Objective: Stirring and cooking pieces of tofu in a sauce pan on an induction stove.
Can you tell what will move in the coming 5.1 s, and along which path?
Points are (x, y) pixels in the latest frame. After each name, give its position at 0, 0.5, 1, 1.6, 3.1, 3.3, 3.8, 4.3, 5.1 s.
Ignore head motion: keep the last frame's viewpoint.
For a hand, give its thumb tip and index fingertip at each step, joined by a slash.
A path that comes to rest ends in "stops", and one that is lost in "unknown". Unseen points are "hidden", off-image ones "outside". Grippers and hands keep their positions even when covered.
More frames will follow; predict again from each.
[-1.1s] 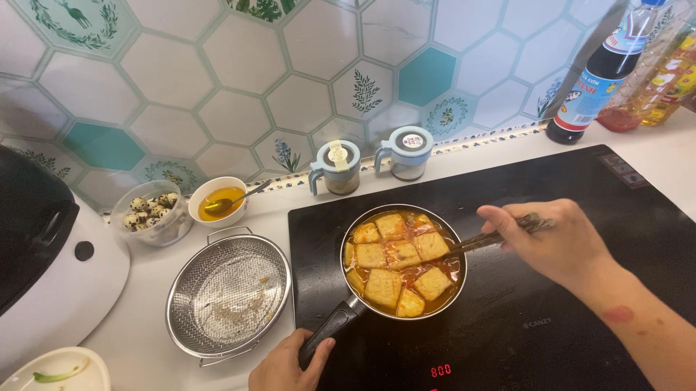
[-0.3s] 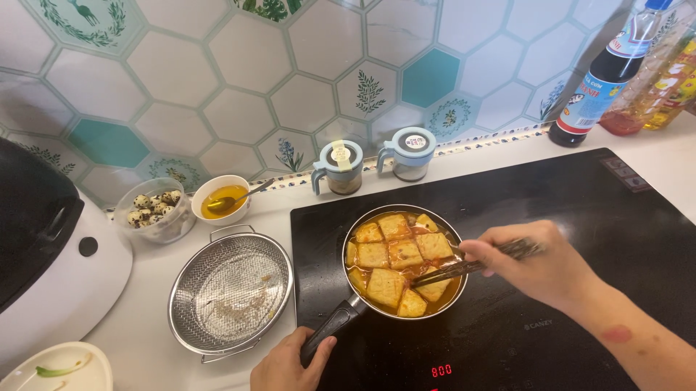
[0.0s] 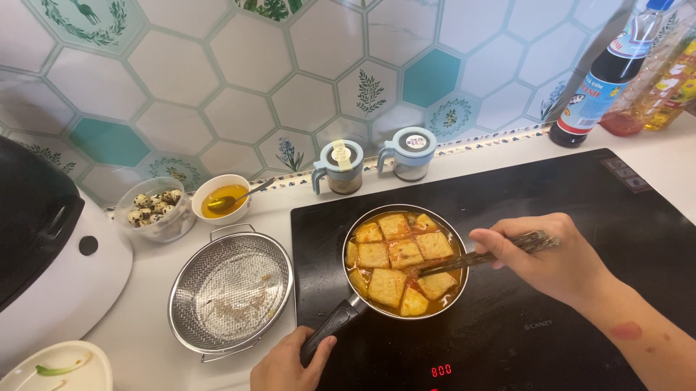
pair of dark chopsticks: (484, 256) (480, 259) (479, 255) (486, 248) (491, 224) (500, 226) (475, 245) (459, 258) (434, 227)
right hand: (476, 235)/(479, 243) (468, 244)/(467, 246) (474, 238)/(468, 239) (479, 229)/(478, 240) (496, 203)/(489, 215) (508, 199)/(499, 214) (481, 242)/(472, 235) (466, 252)/(456, 248) (443, 219)/(433, 217)

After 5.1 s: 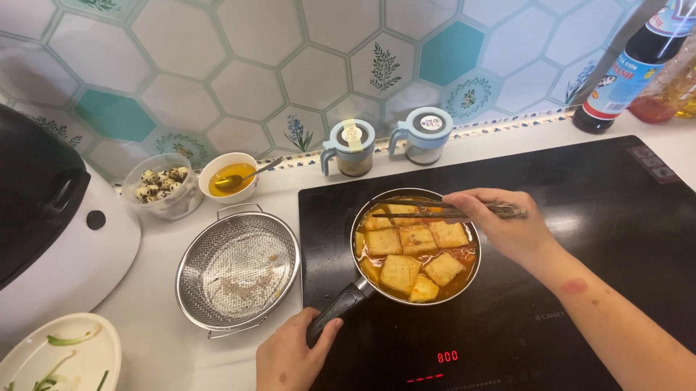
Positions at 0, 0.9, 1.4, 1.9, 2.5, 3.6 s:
pair of dark chopsticks: (448, 210) (476, 208) (482, 215) (509, 229) (537, 243) (564, 246)
right hand: (459, 202)/(448, 199) (477, 210)/(477, 204) (482, 224)/(482, 217) (506, 222)/(509, 222) (530, 212)/(543, 229) (571, 216)/(562, 227)

